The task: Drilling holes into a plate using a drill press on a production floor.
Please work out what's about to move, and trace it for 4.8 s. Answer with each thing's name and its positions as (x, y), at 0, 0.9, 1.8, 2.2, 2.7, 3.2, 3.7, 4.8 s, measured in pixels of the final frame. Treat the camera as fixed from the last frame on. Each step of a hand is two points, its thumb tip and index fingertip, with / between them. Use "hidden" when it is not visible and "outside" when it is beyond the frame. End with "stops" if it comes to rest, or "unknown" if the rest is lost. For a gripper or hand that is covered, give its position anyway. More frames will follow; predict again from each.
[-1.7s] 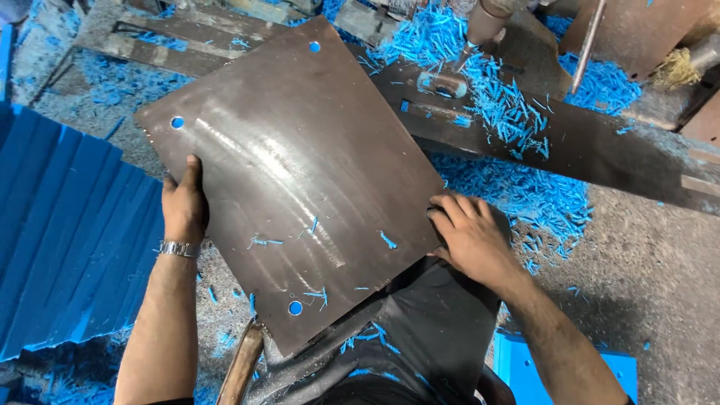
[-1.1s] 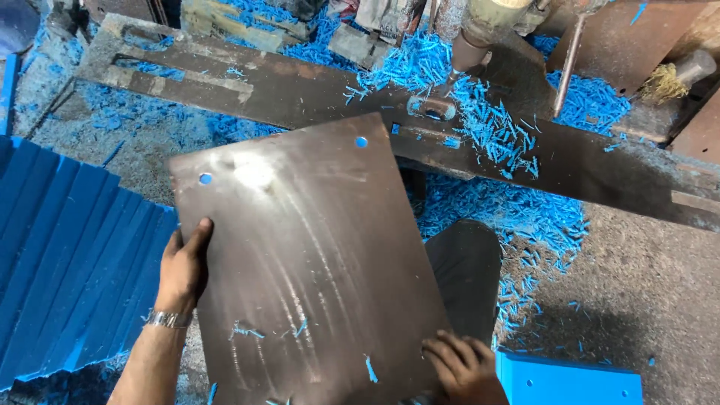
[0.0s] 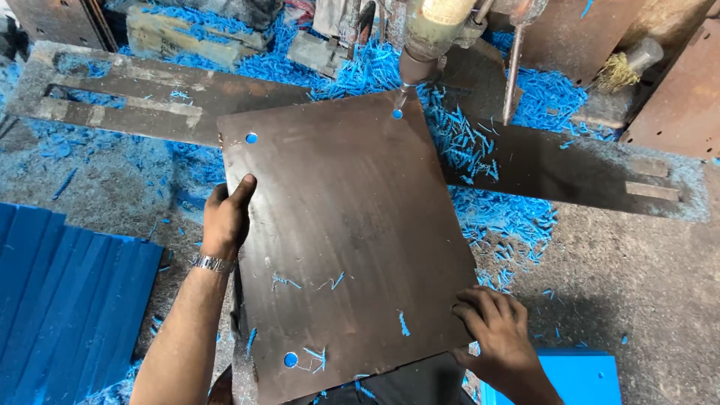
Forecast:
brown plate with corner holes: (347, 239) (346, 236) (342, 239) (343, 238) (353, 247) stops
drill press feed handle: (514, 68) (514, 68) (514, 68) (514, 68) (514, 68) (564, 54) (599, 45) (574, 74)
left hand: (247, 181)/(241, 186) (249, 178)/(243, 183) (247, 181)/(235, 185) (253, 179)/(217, 175) (395, 143)/(365, 97) (395, 146)/(360, 102) stops

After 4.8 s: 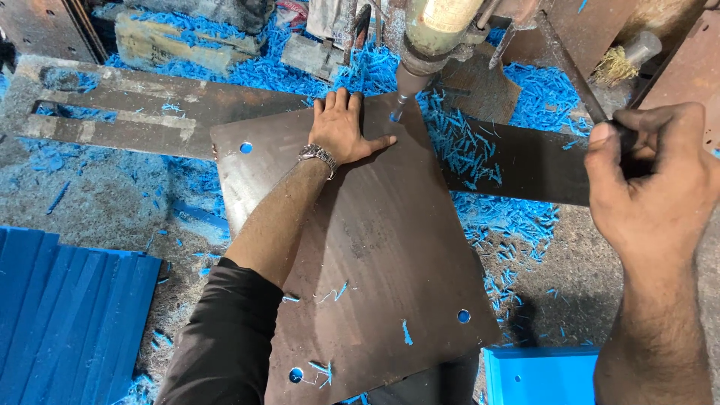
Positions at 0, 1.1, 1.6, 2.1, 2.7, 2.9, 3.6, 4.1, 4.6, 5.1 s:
drill press feed handle: (571, 70) (545, 83) (542, 84) (538, 88) (534, 86) (533, 88) (528, 94) (526, 92) (524, 92) (519, 92)
right hand: (607, 129)/(637, 127) (548, 160)/(578, 158) (541, 162)/(569, 159) (541, 161)/(561, 165) (528, 166)/(550, 165) (528, 165)/(552, 165) (516, 169)/(541, 165) (512, 166)/(532, 170) (507, 167)/(529, 171) (500, 165)/(520, 169)

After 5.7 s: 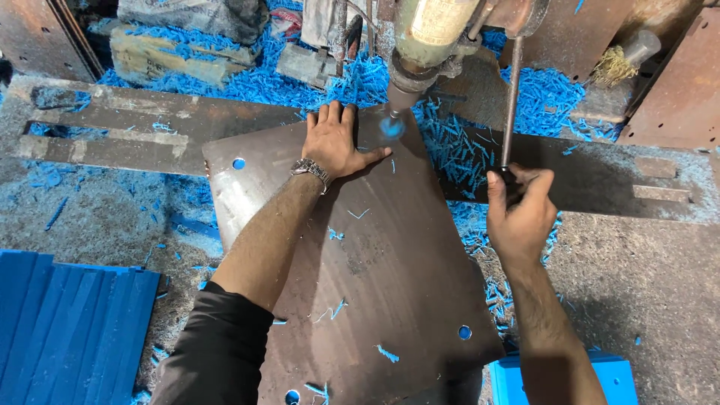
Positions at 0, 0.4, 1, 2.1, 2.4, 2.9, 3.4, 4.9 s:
drill press feed handle: (512, 104) (513, 103) (510, 101) (504, 95) (503, 93) (501, 90) (499, 88) (501, 76)
right hand: (494, 174)/(517, 173) (488, 171)/(511, 165) (483, 165)/(504, 159) (473, 154)/(493, 147) (471, 148)/(490, 144) (467, 141)/(488, 137) (464, 132)/(484, 127) (469, 101)/(495, 89)

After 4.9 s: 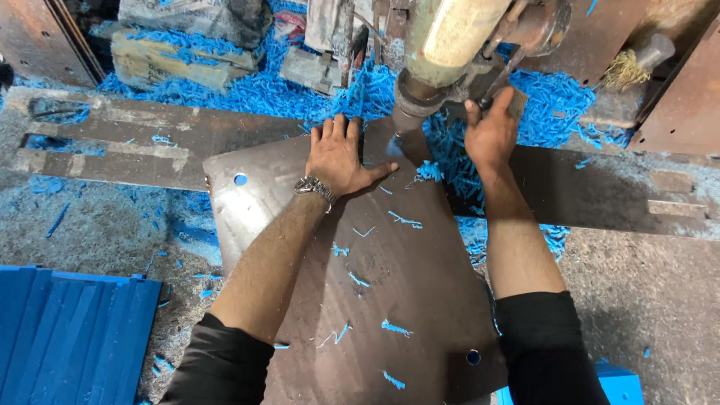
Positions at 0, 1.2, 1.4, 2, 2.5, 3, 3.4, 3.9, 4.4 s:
brown plate with corner holes: (349, 283) (347, 280) (347, 283) (349, 281) (347, 281) (349, 274) (353, 282) (342, 302) (349, 281)
drill press feed handle: (503, 77) (509, 52) (511, 50) (512, 54) (504, 56) (504, 95) (528, 68) (526, 102) (526, 102)
left hand: (389, 169)/(356, 120) (398, 178)/(351, 120) (396, 179)/(351, 122) (399, 179)/(355, 125) (392, 181)/(351, 125) (393, 178)/(353, 123) (398, 180)/(352, 128) (432, 216)/(397, 166) (498, 401)/(504, 392)
right hand: (470, 103)/(498, 91) (477, 86)/(503, 64) (487, 84)/(497, 63) (497, 56)/(495, 49) (483, 42)/(484, 31) (465, 153)/(487, 146) outside (553, 215)/(537, 220) (522, 282)/(514, 286)

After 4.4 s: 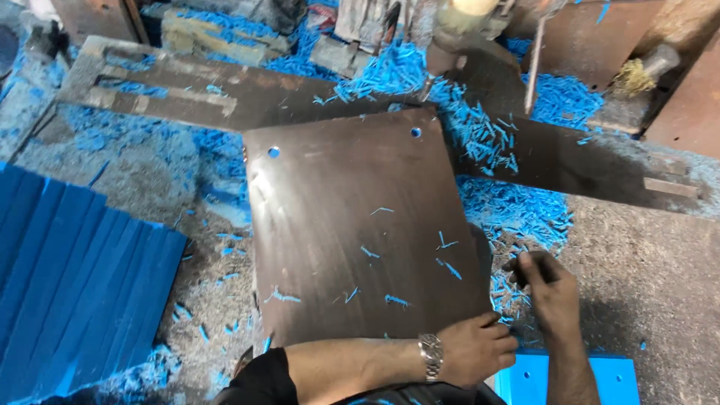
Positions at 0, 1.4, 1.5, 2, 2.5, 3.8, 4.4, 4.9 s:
brown plate with corner holes: (362, 250) (285, 247) (284, 248) (298, 280) (332, 241) (340, 224) (342, 230) (340, 236)
drill press feed handle: (536, 62) (536, 62) (536, 62) (536, 62) (536, 62) (536, 62) (536, 62) (526, 74)
left hand: (496, 366)/(502, 358) (173, 311)/(143, 305) (160, 288)/(132, 292) (159, 271)/(167, 276) (206, 226)/(211, 228) (228, 197)/(205, 214) (319, 169)/(299, 141) (410, 147)/(368, 103)
right hand: (525, 257)/(518, 262) (415, 276)/(426, 233) (419, 290)/(425, 236) (429, 356)/(435, 314) (460, 307)/(466, 268) (469, 279)/(471, 246) (621, 118)/(648, 100) (718, 23)/(701, 28)

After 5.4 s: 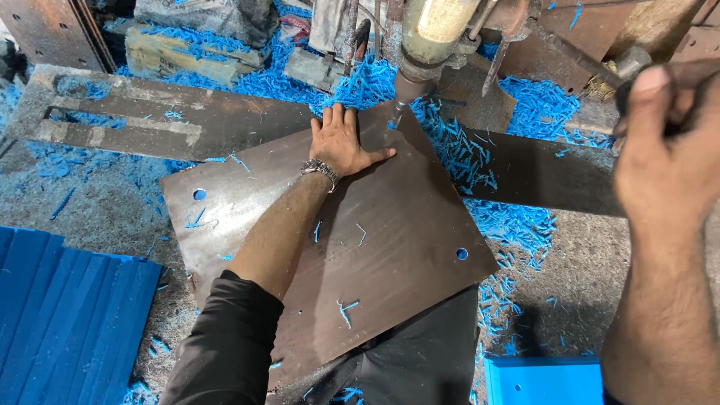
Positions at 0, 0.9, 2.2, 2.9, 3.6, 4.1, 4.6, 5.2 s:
drill press feed handle: (576, 54) (545, 73) (528, 84) (522, 87) (521, 87) (520, 91) stops
right hand: (655, 74)/(664, 81) (580, 128)/(606, 135) (541, 156)/(564, 158) (532, 158)/(555, 164) (527, 160)/(547, 165) (521, 164)/(540, 165) (518, 161)/(530, 164) (514, 161)/(535, 164)

